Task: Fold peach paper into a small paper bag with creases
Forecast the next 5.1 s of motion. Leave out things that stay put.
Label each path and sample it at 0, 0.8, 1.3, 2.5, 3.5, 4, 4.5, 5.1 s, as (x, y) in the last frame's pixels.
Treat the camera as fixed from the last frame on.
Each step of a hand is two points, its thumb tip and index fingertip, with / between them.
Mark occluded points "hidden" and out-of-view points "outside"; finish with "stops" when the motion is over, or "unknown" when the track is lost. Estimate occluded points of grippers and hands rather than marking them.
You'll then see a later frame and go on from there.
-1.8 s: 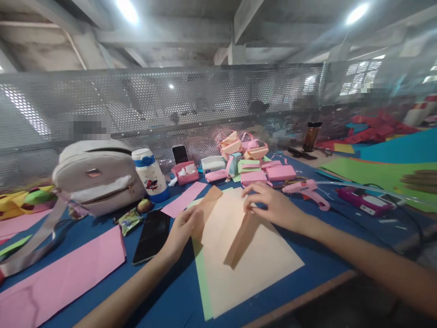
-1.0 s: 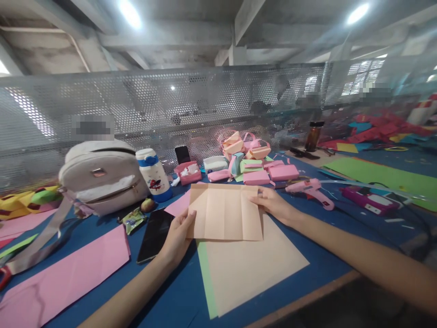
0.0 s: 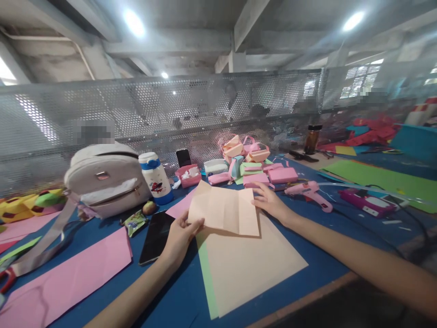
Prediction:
creased peach paper sheet: (224, 210) (219, 216) (223, 220) (219, 209) (226, 204) (222, 199) (217, 198) (218, 194)
left hand: (207, 217)/(203, 206) (210, 217)/(206, 210) (223, 229)/(213, 212) (176, 199)/(173, 203) (203, 226)/(206, 203) (187, 207)/(183, 196) (194, 224)/(201, 219) (174, 205)/(180, 198)
right hand: (249, 200)/(246, 183) (241, 246)/(226, 206) (240, 245)/(224, 209) (252, 194)/(248, 193) (256, 194)/(251, 189) (253, 198)/(249, 188) (250, 204)/(245, 187) (251, 206)/(244, 193)

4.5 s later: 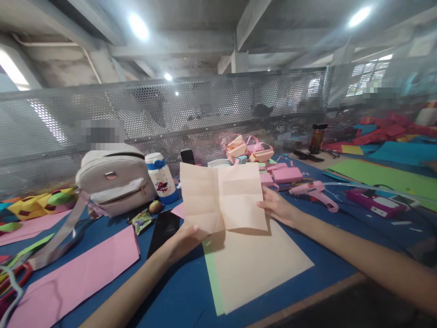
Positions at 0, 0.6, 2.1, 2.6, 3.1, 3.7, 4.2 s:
creased peach paper sheet: (222, 198) (222, 193) (230, 232) (232, 223) (232, 210) (230, 213) (228, 208)
left hand: (199, 223)/(205, 218) (180, 205)/(185, 198) (212, 221)/(210, 213) (217, 227)/(212, 220) (217, 225)/(218, 214) (215, 224)/(214, 214) (211, 219)/(209, 210)
right hand: (255, 204)/(249, 187) (256, 206)/(248, 192) (249, 215)/(248, 212) (250, 206)/(248, 205) (253, 201)/(249, 197) (252, 201)/(248, 202) (251, 206)/(246, 202)

